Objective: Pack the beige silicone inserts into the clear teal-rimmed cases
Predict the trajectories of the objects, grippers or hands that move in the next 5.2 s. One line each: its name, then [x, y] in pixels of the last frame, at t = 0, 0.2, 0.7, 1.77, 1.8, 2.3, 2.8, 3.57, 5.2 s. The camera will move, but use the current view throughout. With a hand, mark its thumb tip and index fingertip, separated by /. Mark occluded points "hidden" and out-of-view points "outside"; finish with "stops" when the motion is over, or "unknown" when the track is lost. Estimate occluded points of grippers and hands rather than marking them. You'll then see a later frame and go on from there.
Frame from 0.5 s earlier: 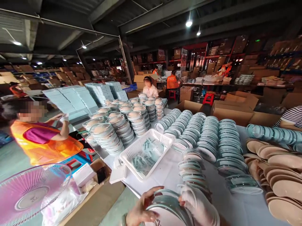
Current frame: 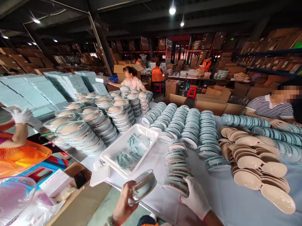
clear teal-rimmed case: [177, 185] [173, 187] [175, 184] [166, 159] [166, 160] [157, 175] [154, 178] [145, 177] [144, 180]
clear teal-rimmed case: [178, 168] [178, 168] [178, 168] [178, 168] [178, 168] [178, 168] [178, 168] [178, 168] [157, 187]
left hand: [140, 201]/[138, 188] [150, 204]/[148, 192] [159, 173]/[160, 168] [162, 160]/[162, 155] [161, 160]/[160, 155] [145, 174]/[153, 170] unknown
right hand: [184, 192]/[183, 176] [182, 195]/[181, 179] [185, 179]/[183, 178] [187, 167]/[183, 170] [190, 166]/[186, 169] [179, 178]/[173, 174] [176, 175]/[173, 170] [155, 178]/[148, 177] [181, 181]/[176, 184]

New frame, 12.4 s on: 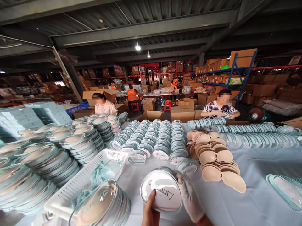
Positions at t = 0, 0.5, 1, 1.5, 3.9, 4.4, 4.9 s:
clear teal-rimmed case: [113, 219] [113, 219] [113, 219] hidden outside outside outside
clear teal-rimmed case: [109, 214] [109, 214] [109, 214] hidden outside outside outside
clear teal-rimmed case: [104, 205] [104, 205] [104, 205] hidden outside outside outside
clear teal-rimmed case: [96, 205] [96, 205] [96, 205] [96, 205] outside outside outside
clear teal-rimmed case: [162, 190] [162, 174] [160, 194] [119, 199] outside outside outside
left hand: [153, 188]/[154, 180] [154, 175]/[156, 169] [152, 188]/[155, 177] outside/[80, 204] outside unknown
right hand: [180, 179]/[175, 170] [174, 182]/[172, 178] [181, 175]/[177, 177] [130, 197]/[128, 175] unknown

